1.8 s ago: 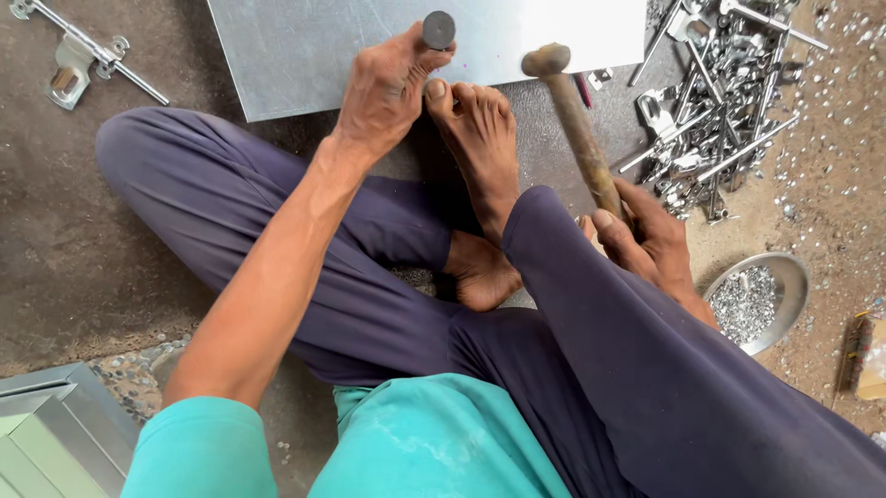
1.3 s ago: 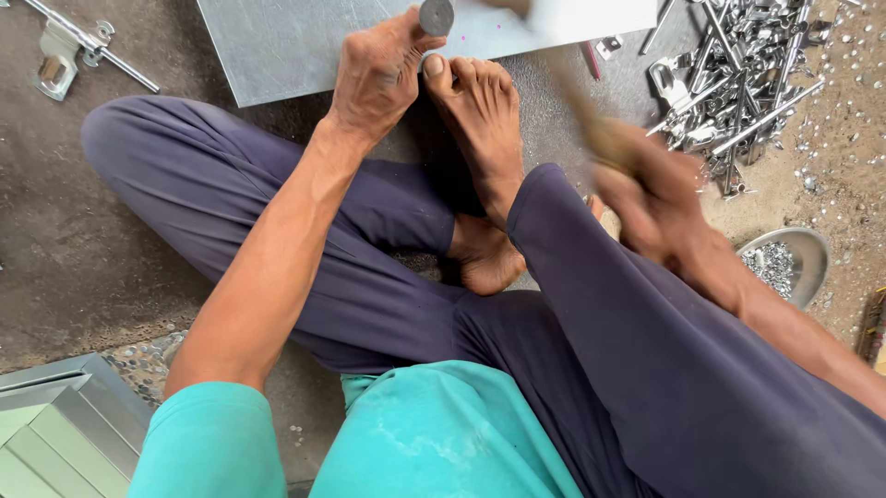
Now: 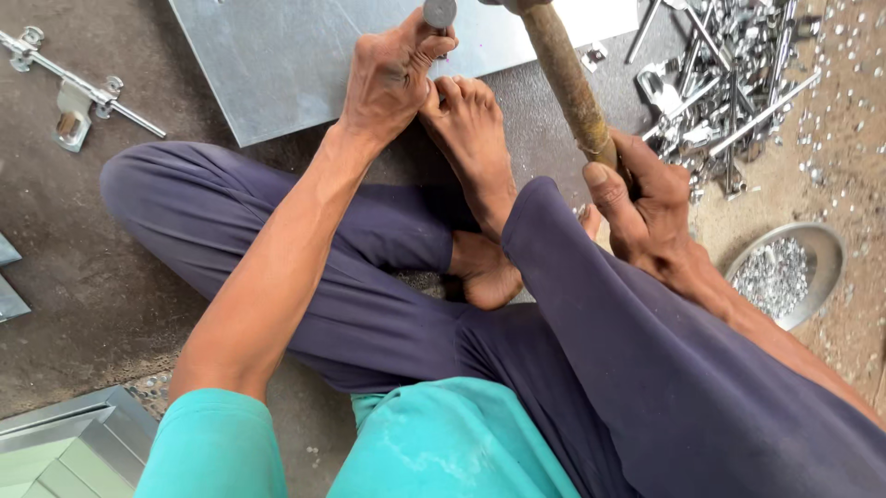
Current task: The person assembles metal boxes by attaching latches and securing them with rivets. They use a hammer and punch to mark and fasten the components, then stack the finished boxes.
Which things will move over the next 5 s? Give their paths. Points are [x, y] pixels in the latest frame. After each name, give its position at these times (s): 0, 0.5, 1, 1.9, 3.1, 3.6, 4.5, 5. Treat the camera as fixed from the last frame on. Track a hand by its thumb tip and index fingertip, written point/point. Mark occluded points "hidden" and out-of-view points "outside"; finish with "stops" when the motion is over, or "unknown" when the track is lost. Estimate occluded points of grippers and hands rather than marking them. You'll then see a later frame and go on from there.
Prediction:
wooden-handled hammer: [568, 83] [571, 91] [595, 73] [607, 77] [660, 43] [662, 9] [531, 33] [744, 20]
steel punch with round head: [438, 25] [431, 22] [463, 12] outside outside [80, 61] outside outside
left hand: [445, 27]/[442, 22] [453, 20]/[451, 12] outside [481, 1]/outside outside [108, 49]/[107, 29] outside/[380, 1] outside
right hand: [596, 166]/[589, 139] [616, 168]/[610, 166] [614, 169]/[608, 139] [618, 167]/[611, 143] [634, 85]/[628, 107] [630, 81]/[633, 95] [546, 123]/[547, 116] [627, 107]/[602, 65]

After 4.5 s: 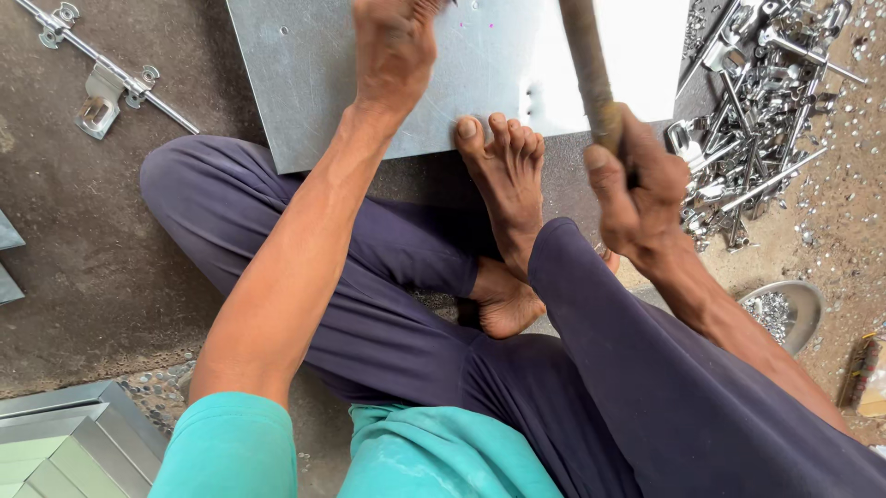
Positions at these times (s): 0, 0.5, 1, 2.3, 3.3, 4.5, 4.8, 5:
wooden-handled hammer: [588, 62] [828, 82] [573, 71] [728, 75] [552, 178] stops
steel punch with round head: [436, 4] [457, 8] outside outside [438, 205] stops
chrome latch bolt with hasp: [108, 72] [108, 72] [108, 72] [108, 72] [103, 70] [89, 67] [106, 95] [106, 95]
small chrome latch bracket: [141, 86] [141, 86] [141, 86] [141, 86] hidden [90, 92] [73, 204] [167, 198]
left hand: outside/[432, 11] outside outside [496, 2]/outside [176, 74]/[78, 44] [112, 112]/[69, 89] [79, 197]/[56, 193] [209, 211]/[199, 199]
right hand: [592, 151]/[590, 143] [689, 148]/[670, 105] [614, 154]/[605, 156] [655, 160]/[643, 162] [553, 123]/[548, 110] [661, 69]/[663, 63] [660, 72]/[665, 67] [674, 72]/[676, 74]

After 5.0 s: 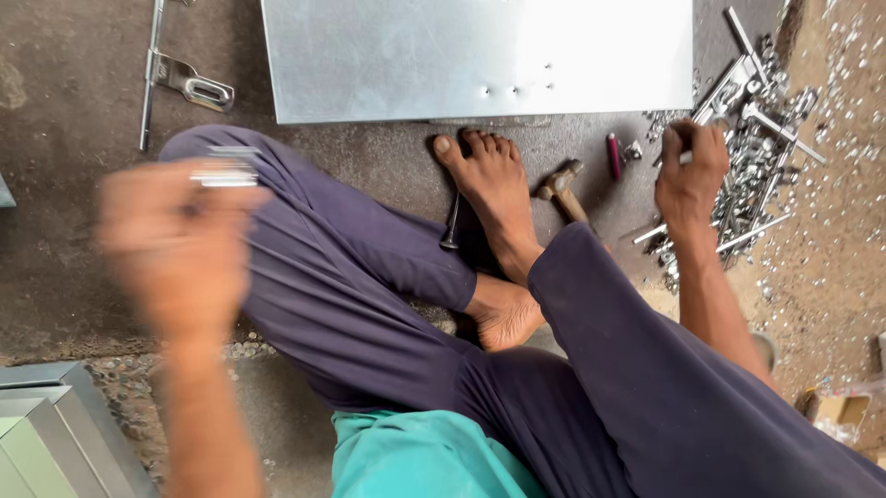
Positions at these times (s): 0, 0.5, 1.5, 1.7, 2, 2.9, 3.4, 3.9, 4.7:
galvanized metal box lid: [478, 53] [478, 53] [478, 53] [478, 53] [478, 53] [478, 53] [478, 53] [527, 1] [501, 26]
small chrome latch bracket: [228, 167] [486, 169] [393, 181] [354, 189] [373, 194] [491, 88] [504, 74] [649, 117] hidden
left hand: [244, 191]/[235, 179] [492, 186]/[493, 172] [406, 199]/[402, 182] [367, 214]/[364, 194] [383, 212]/[379, 193] [474, 86]/[466, 79] [487, 126]/[482, 127] [481, 181]/[472, 124] [504, 138]/[501, 133]
right hand: [666, 132]/[667, 134] [508, 193]/[510, 180] [433, 183]/[429, 158] [399, 181]/[379, 162] [414, 179]/[409, 167] [506, 90]/[506, 82] [500, 111]/[502, 53] [532, 129]/[543, 114] [587, 108]/[547, 116]

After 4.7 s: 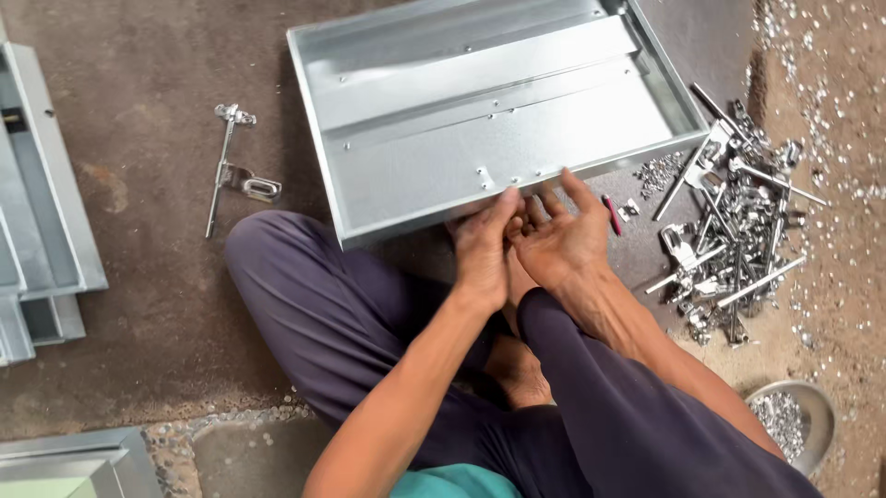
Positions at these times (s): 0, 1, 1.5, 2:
galvanized metal box lid: [491, 118] [474, 66] [474, 76] [467, 117]
left hand: [501, 197]/[500, 195] [473, 116]/[486, 126] [483, 113]/[480, 120] [489, 193]/[487, 197]
right hand: [567, 171]/[538, 180] [499, 215]/[533, 150] [528, 148]/[553, 125] [607, 165]/[611, 167]

